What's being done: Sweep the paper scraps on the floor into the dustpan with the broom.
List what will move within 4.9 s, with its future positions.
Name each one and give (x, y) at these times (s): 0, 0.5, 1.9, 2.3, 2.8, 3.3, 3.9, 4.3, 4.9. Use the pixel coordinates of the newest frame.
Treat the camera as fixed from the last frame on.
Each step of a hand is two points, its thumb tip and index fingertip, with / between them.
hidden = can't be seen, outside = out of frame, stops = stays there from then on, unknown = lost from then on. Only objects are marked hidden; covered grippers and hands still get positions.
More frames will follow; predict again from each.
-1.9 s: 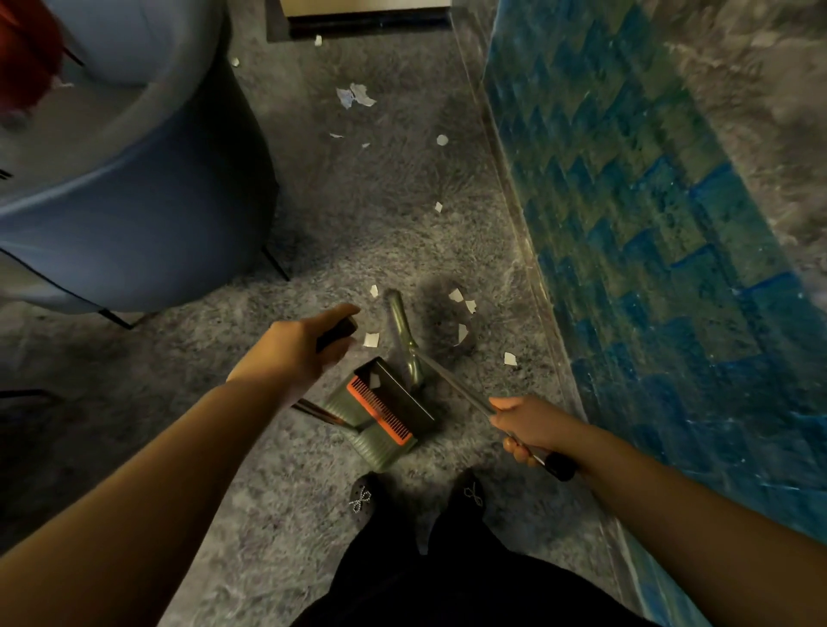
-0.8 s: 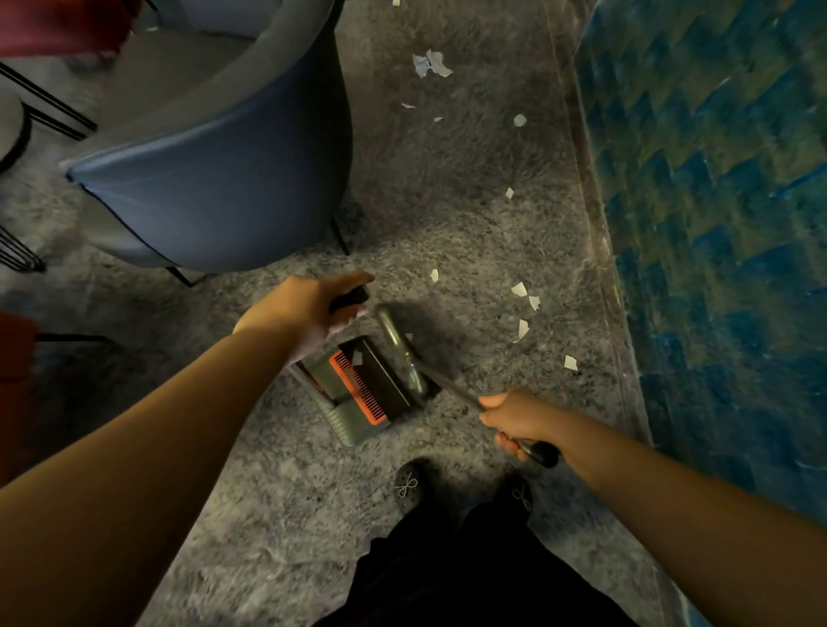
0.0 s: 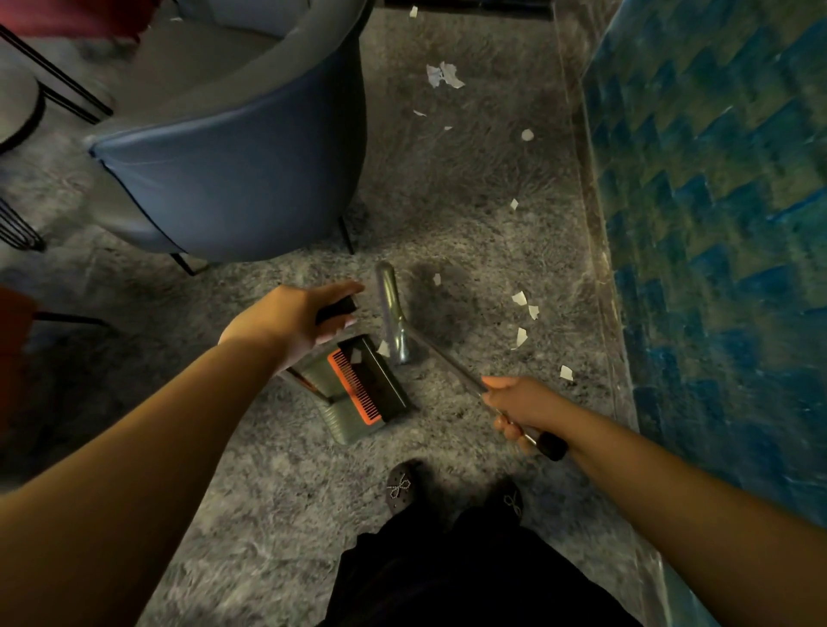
green broom with metal handle: (424, 343) (404, 325) (518, 174) (489, 188) (486, 191) (564, 211) (645, 265) (612, 258) (601, 230)
green dustpan with orange comb: (353, 390) (351, 385) (468, 183) (468, 167) (448, 184) (491, 200) (558, 207) (575, 204) (563, 200)
white paper scrap: (519, 299) (519, 299) (519, 299) (519, 299) (519, 299) (519, 299) (519, 299) (529, 287) (540, 264)
elongated white paper scrap: (521, 336) (521, 336) (521, 336) (521, 336) (521, 336) (521, 336) (521, 336) (511, 336) (490, 332)
left hand: (347, 318)/(358, 274) (333, 320)/(344, 276) (466, 108)/(467, 83) (461, 97)/(464, 72) (453, 114)/(456, 90) (509, 141)/(526, 120) (598, 162)/(622, 146) (602, 154)/(630, 138) (588, 160)/(611, 145)
right hand: (485, 395)/(484, 376) (443, 377)/(445, 358) (560, 207)/(555, 204) (528, 212)/(524, 213) (521, 237)/(516, 232) (579, 282)/(572, 272) (657, 328)/(653, 323) (623, 304)/(612, 304) (624, 289)/(621, 283)

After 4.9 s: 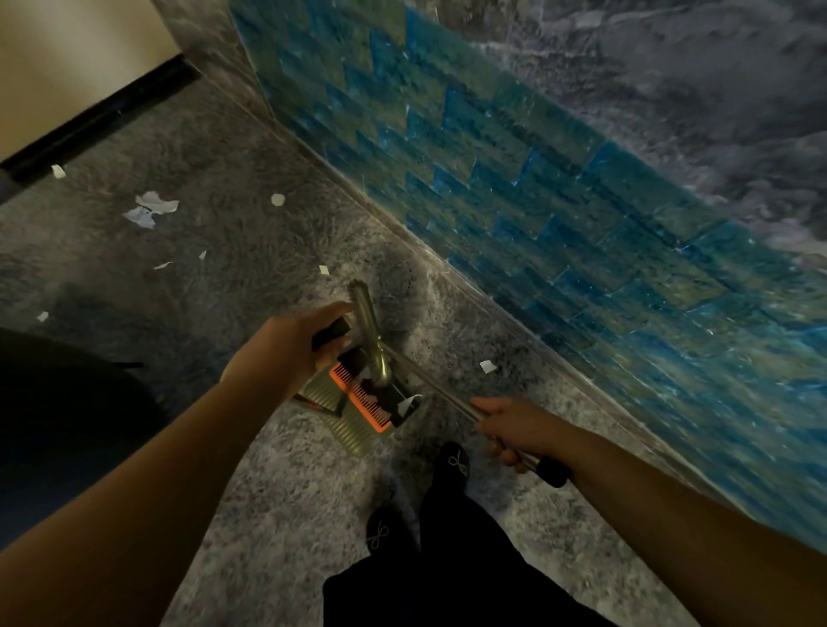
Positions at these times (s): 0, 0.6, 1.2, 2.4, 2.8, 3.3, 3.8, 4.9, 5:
green broom with metal handle: (413, 368) (452, 385) (395, 457) (360, 387) (381, 407) (514, 395) (595, 369) (575, 373) (576, 369)
green dustpan with orange comb: (357, 402) (341, 450) (333, 472) (295, 435) (305, 453) (417, 441) (531, 405) (544, 397) (543, 401)
white paper scrap: (392, 359) (375, 386) (375, 386) hidden hidden hidden hidden hidden hidden
elongated white paper scrap: (407, 405) (397, 434) hidden hidden hidden hidden hidden hidden hidden
left hand: (342, 344)/(349, 307) (331, 397)/(346, 353) (316, 412)/(329, 365) (270, 374)/(276, 331) (283, 386)/(289, 345) (398, 380)/(411, 339) (534, 338)/(538, 300) (523, 349)/(529, 308) (518, 348)/(521, 307)
right hand: (481, 424)/(471, 396) (508, 456)/(499, 436) (441, 507)/(432, 488) (415, 424)/(406, 407) (437, 457)/(420, 444) (574, 462)/(560, 442) (670, 429)/(646, 406) stops

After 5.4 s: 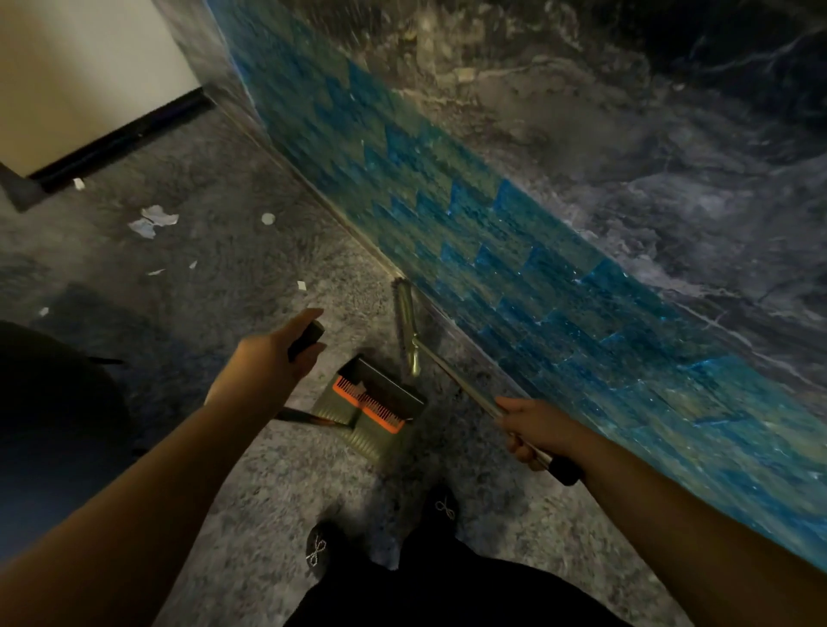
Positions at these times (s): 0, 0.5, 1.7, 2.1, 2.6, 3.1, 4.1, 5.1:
green broom with metal handle: (442, 365) (325, 284) (240, 174) (194, 185) (154, 161) (153, 106) (162, 91) (139, 93)
green dustpan with orange comb: (367, 410) (215, 319) (139, 169) (124, 167) (96, 170) (67, 120) (80, 60) (60, 68)
round white paper scrap: (269, 219) (269, 219) (269, 219) (269, 219) (269, 219) (263, 223) (252, 232) (239, 237)
left hand: (314, 348)/(311, 307) (165, 278)/(150, 235) (113, 125)/(118, 104) (112, 120)/(117, 102) (79, 132)/(82, 109) (44, 98)/(44, 68) (64, 34)/(68, 11) (52, 39)/(59, 19)
right hand: (498, 419)/(495, 392) (381, 328)/(378, 313) (268, 183)/(276, 187) (229, 185)/(231, 192) (195, 171)/(199, 174) (188, 120)/(193, 122) (187, 94)/(197, 101) (161, 94)/(173, 101)

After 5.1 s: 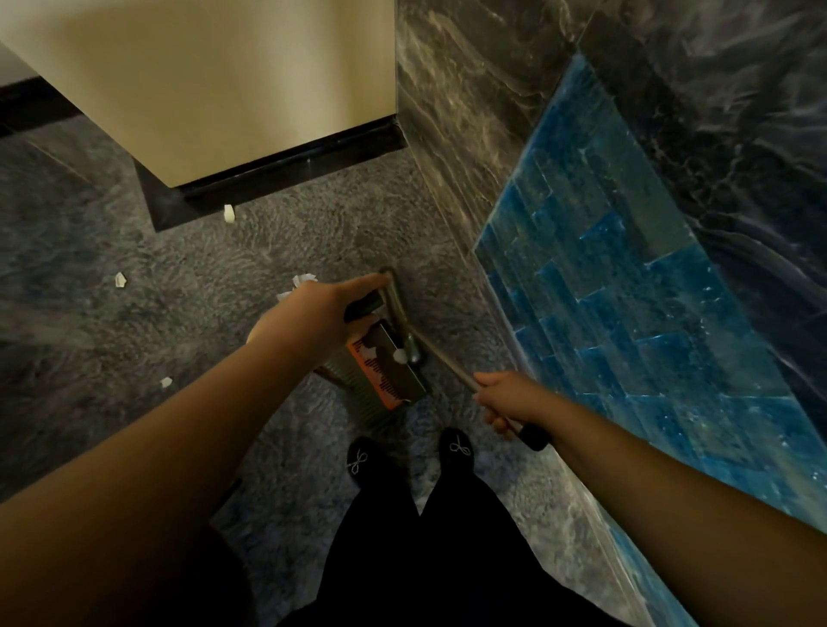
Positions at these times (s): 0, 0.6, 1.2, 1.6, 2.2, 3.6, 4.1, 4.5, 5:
green broom with metal handle: (432, 349) (429, 340) (337, 326) (294, 289) (264, 263) (264, 365) (254, 423) (254, 446) (254, 422)
green dustpan with orange comb: (370, 378) (368, 390) (218, 452) (148, 454) (131, 377) (134, 490) (135, 505) (158, 506) (150, 514)
large crumpled paper scrap: (291, 305) (291, 305) (291, 305) (291, 305) (289, 305) (298, 422) stops
large torn paper scrap: (305, 279) (305, 279) (305, 279) (305, 279) (235, 275) (154, 453) (150, 464) (157, 470) (165, 478)
left hand: (366, 312)/(381, 267) (343, 322)/(354, 267) (151, 386)/(139, 323) (83, 408)/(63, 352) (71, 324)/(56, 276) (71, 450)/(56, 393) (96, 475)/(80, 421) (109, 452)/(100, 420) (93, 475)/(82, 439)
right hand: (480, 396)/(475, 371) (498, 403)/(489, 371) (407, 359)/(403, 327) (357, 313)/(355, 287) (323, 268)/(319, 255) (322, 377)/(327, 349) (315, 447)/(318, 418) (324, 456)/(326, 425) (326, 440)/(327, 408)

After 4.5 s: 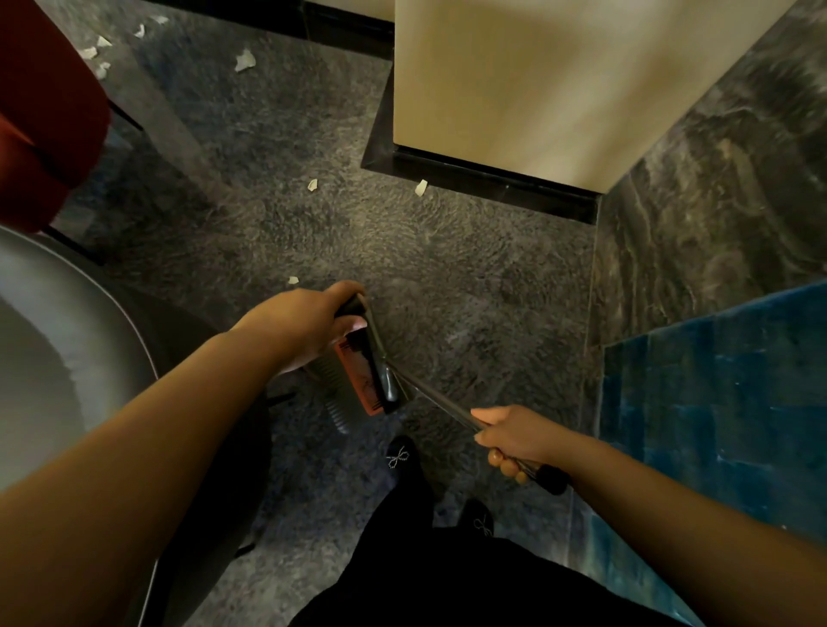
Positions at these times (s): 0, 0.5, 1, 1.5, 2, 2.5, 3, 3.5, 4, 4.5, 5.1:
green broom with metal handle: (416, 384) (427, 366) (440, 304) (480, 180) (494, 88) (466, 90) (454, 78) (433, 69) (384, 101) (350, 80) (254, 98)
green dustpan with orange comb: (355, 380) (352, 382) (365, 323) (396, 175) (417, 66) (409, 47) (395, 43) (355, 59) (340, 70) (299, 75) (200, 126)
large crumpled paper scrap: (372, 382) (372, 389) (387, 338) (401, 225) (414, 147) (409, 134) (390, 141) (369, 149) hidden hidden hidden
large torn paper scrap: (381, 359) (378, 362) (389, 315) (397, 219) (403, 157) (399, 149) (389, 151) (361, 166) hidden hidden hidden
left hand: (359, 318)/(356, 289) (342, 326)/(343, 295) (341, 252)/(338, 225) (374, 120)/(366, 98) (394, 11)/outside outside outside (339, 3)/outside (326, 9)/outside (263, 22)/(251, 7) (157, 86)/(132, 71)
right hand: (478, 434)/(476, 409) (486, 422)/(486, 396) (497, 359)/(498, 336) (525, 226)/(524, 215) (540, 105)/(534, 106) (512, 95)/(504, 103) (517, 83)/(507, 92) (476, 80)/(472, 84) (430, 102)/(425, 110) (409, 86)/(401, 89) (324, 92)/(315, 95)

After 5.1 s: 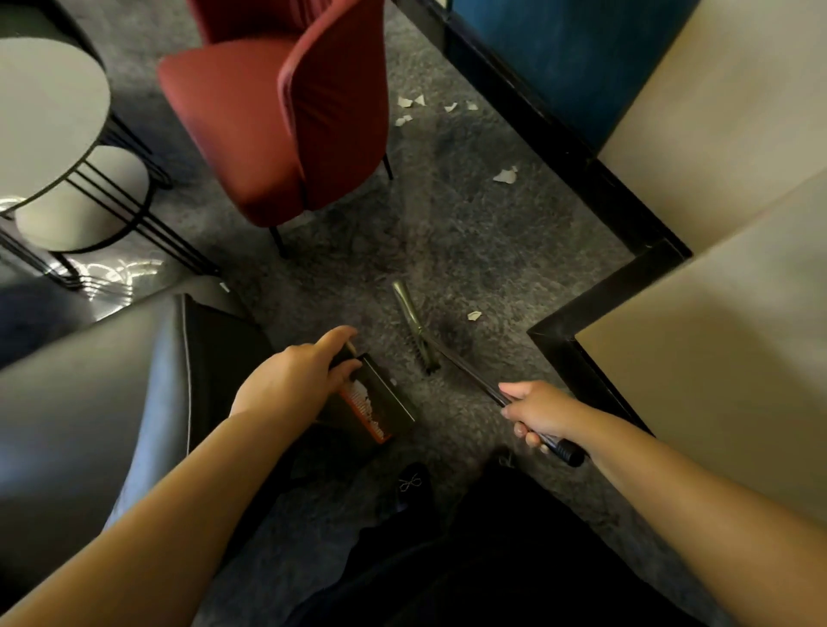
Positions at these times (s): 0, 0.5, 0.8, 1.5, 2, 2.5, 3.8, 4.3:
green broom with metal handle: (445, 350) (427, 358) (401, 384) (421, 336) (508, 264) (548, 223) (501, 215) (482, 193)
green dustpan with orange comb: (358, 408) (348, 393) (348, 389) (341, 386) (438, 272) (478, 215) (445, 177) (444, 179)
angular white paper scrap: (474, 315) (474, 315) (474, 315) (474, 315) (474, 315) (474, 315) (454, 299) hidden
small white paper scrap: hidden (391, 381) (385, 386) (369, 400) (432, 316) (445, 297) (431, 277) hidden
left hand: (353, 355)/(349, 318) (337, 334)/(327, 299) (340, 335)/(332, 303) (337, 322)/(340, 302) (433, 219)/(436, 203) (482, 164)/(484, 153) (464, 136)/(472, 124) (463, 134)/(473, 120)
right hand: (507, 408)/(502, 381) (479, 385)/(472, 368) (466, 400)/(455, 384) (480, 380)/(477, 360) (549, 309)/(549, 293) (581, 258)/(578, 250) (519, 245)/(524, 241) (522, 224)/(522, 221)

